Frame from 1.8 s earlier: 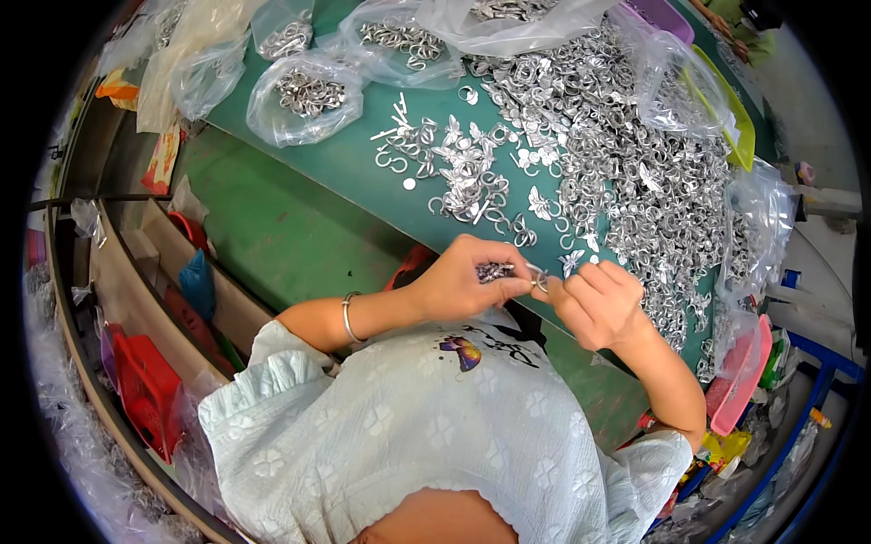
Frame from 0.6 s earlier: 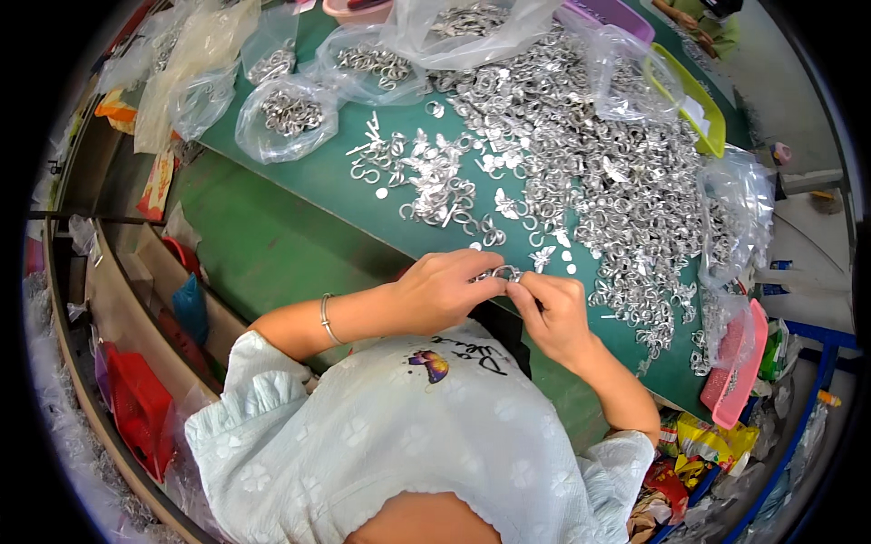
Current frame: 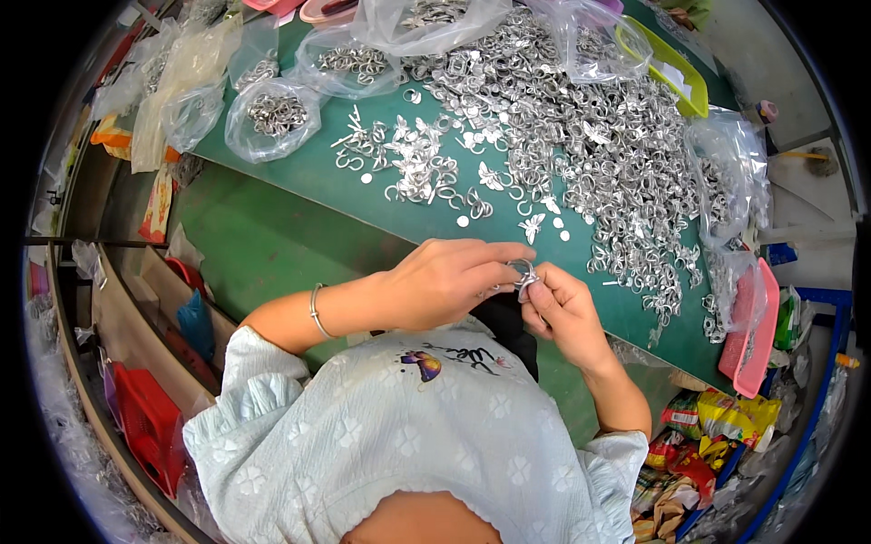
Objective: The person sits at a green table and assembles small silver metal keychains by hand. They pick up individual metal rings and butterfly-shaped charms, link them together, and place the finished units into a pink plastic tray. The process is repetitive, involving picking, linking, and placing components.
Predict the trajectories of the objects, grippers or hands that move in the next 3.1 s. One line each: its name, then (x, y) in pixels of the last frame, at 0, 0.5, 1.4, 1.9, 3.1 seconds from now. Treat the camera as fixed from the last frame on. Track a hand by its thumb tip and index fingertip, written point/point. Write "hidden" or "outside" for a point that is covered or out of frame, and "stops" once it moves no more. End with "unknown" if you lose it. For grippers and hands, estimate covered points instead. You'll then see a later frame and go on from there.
handful of silver rings and charms: (512, 269) (494, 285) (477, 278) (480, 233) (411, 228)
silver ring with charm: (527, 276) (530, 286) (525, 266) (582, 222) hidden
left hand: (499, 289)/(514, 274) (504, 299)/(532, 272) (502, 256)/(515, 242) (505, 223)/(507, 207) (413, 191)/(437, 193)
right hand: (533, 278)/(526, 310) (536, 290)/(532, 306) (538, 263)/(523, 275) (590, 224)/(571, 231) (522, 199)/(534, 185)

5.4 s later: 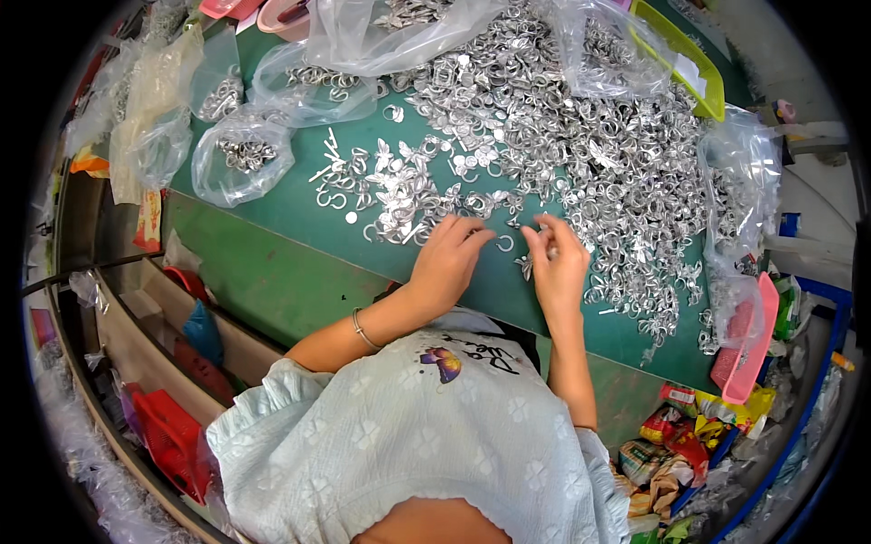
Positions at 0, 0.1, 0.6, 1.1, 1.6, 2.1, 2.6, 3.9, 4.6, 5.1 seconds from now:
bunch of silver rings: hidden hidden (548, 214) (549, 210) (553, 209) (556, 208) (560, 207) hidden (566, 208) hidden
bunch of silver hooks and rings: hidden hidden hidden hidden hidden (472, 186) (473, 189) hidden (486, 220) (487, 223)
left hand: (478, 253)/(493, 237) (476, 254)/(492, 238) (505, 219)/(514, 193) (526, 220)/(532, 187) (491, 220)/(501, 208) (480, 196)/(499, 170) (475, 200)/(497, 175) (495, 208)/(508, 195) (504, 178)/(520, 181) (515, 190)/(534, 202)
right hand: (523, 234)/(530, 229) (513, 225)/(527, 216) (528, 200)/(538, 183) (553, 206)/(545, 213) (556, 187)/(559, 183) (532, 188)/(541, 190) (560, 206)/(552, 202) (510, 216)/(504, 218) (570, 178)/(559, 183) (564, 148)/(558, 146)

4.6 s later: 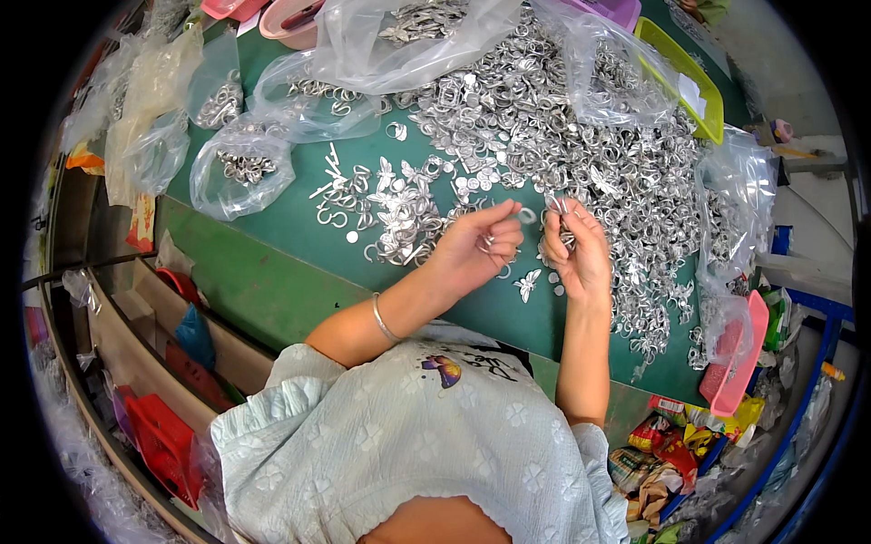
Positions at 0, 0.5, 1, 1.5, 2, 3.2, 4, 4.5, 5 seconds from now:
bunch of silver rings: (565, 234) hidden hidden hidden (574, 238) (570, 236) (557, 197) (602, 244) (612, 245)
bunch of silver hooks and rings: (486, 243) (487, 247) hidden hidden hidden hidden (486, 273) (488, 259) (491, 245)
left hand: (504, 202)/(520, 206) (516, 216)/(534, 227) (473, 204)/(486, 183) (463, 188)/(462, 169) (483, 185)/(482, 178) (511, 254)/(524, 234) (510, 250)/(527, 243) (515, 251)/(529, 231) (532, 215)/(531, 202)
right hand: (570, 204)/(559, 209) (565, 172)/(558, 170) (526, 229)/(525, 222) (552, 167)/(559, 175) (572, 205)/(567, 208) (556, 221)/(571, 219) (546, 184)/(556, 184) (616, 214)/(610, 213) (588, 226)/(584, 223)

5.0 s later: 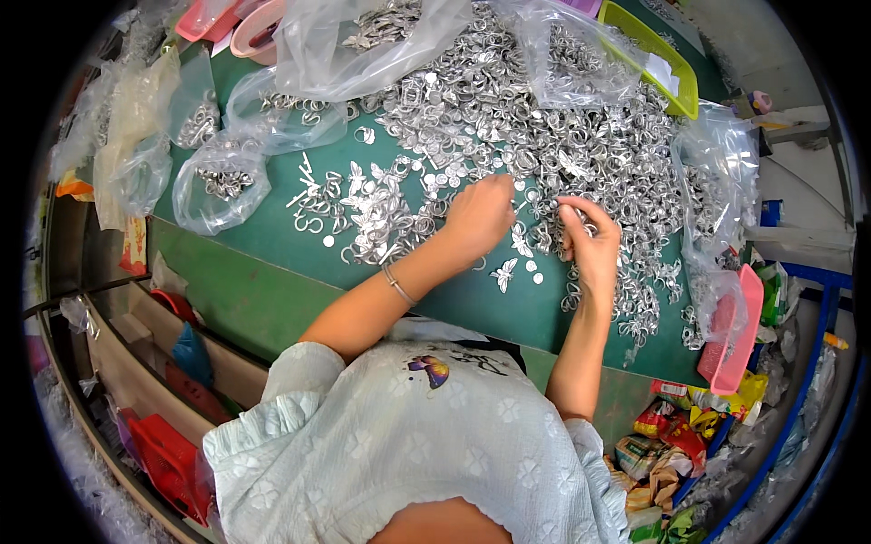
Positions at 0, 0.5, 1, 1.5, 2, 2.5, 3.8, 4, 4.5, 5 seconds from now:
bunch of silver rings: (588, 227) (595, 236) (602, 246) (588, 259) (575, 272) (587, 245) (571, 241) (548, 221) (574, 252) (545, 250)
bunch of silver hooks and rings: (461, 237) (462, 223) hidden hidden hidden hidden (483, 253) (476, 256) (493, 262) (510, 268)
left hand: (505, 205)/(503, 193) (482, 199)/(498, 198) (489, 249)/(506, 231) (525, 237)/(533, 225) (501, 215)/(507, 202) (496, 231)/(504, 213) (507, 260)/(514, 245) (502, 264)/(508, 249) (508, 264)/(517, 249) (536, 267)/(540, 229)
right hand: (562, 211)/(558, 208) (555, 205)/(546, 199) (609, 219)/(601, 218) (564, 238)/(567, 235) (584, 252)/(576, 245) (569, 230)/(574, 221) (553, 229)/(559, 213) (545, 223)/(549, 221) (591, 239)/(582, 231) (559, 228)/(551, 242)

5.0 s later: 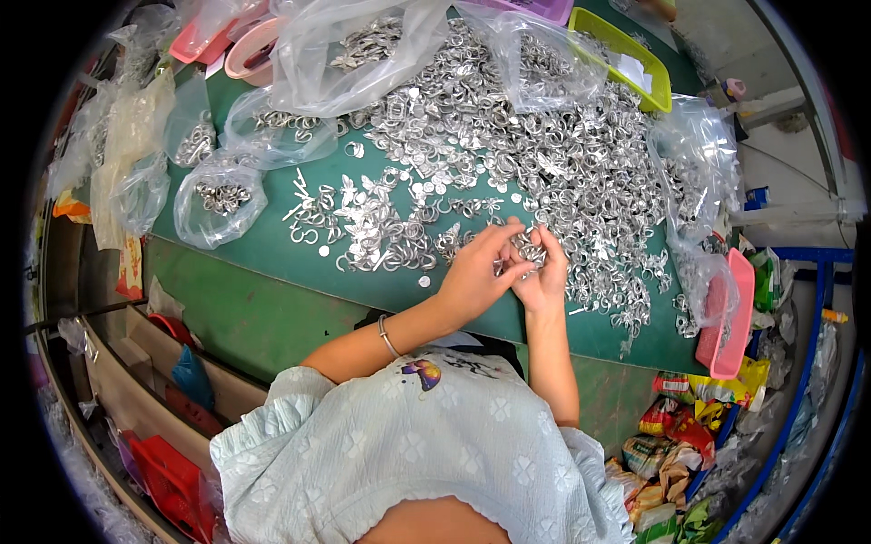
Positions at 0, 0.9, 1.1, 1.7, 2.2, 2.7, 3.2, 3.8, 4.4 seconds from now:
bunch of silver rings: (531, 248) (519, 229) (529, 244) (489, 242) (234, 203) (218, 198) stops
bunch of silver hooks and rings: (498, 267) (447, 275) (443, 274) (433, 290) hidden hidden hidden hidden (368, 305)
left hand: (523, 265)/(524, 228) (469, 271)/(475, 247) (471, 270)/(477, 250) (461, 290)/(470, 273) (323, 312)/(327, 304) (337, 301)/(343, 291) (393, 297)/(405, 287) (394, 301)/(407, 292) (354, 271)/(381, 259)
right hand: (542, 227)/(535, 240) (509, 228)/(517, 224) (530, 220)/(525, 222) (513, 208)/(486, 202) (245, 173)/(231, 194) (394, 233)/(392, 219) (443, 209)/(442, 196) (415, 210)/(413, 209) (368, 250)/(371, 246)

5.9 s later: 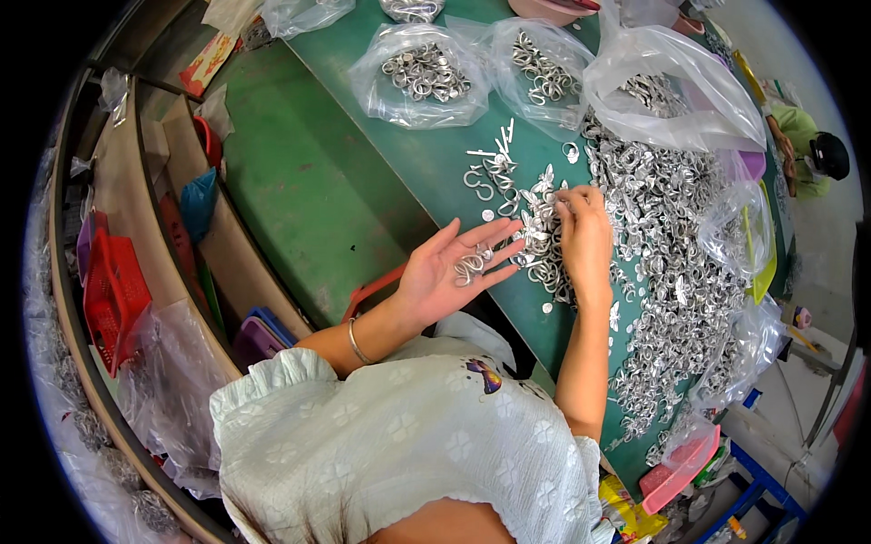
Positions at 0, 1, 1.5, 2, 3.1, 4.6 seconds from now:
bunch of silver hooks and rings: (471, 264) (474, 278) (489, 280) (460, 273) (459, 255) (472, 239)
left hand: (456, 218)/(509, 221) (481, 233)/(523, 241) (493, 232)/(530, 243) (479, 242)/(493, 240) (490, 253)/(495, 229) (485, 213)/(498, 215)
right hand: (565, 204)/(563, 197) (586, 227)/(576, 248) (545, 253)/(537, 250) (570, 203)/(574, 221) (616, 194)/(610, 202) (515, 188)/(526, 173)

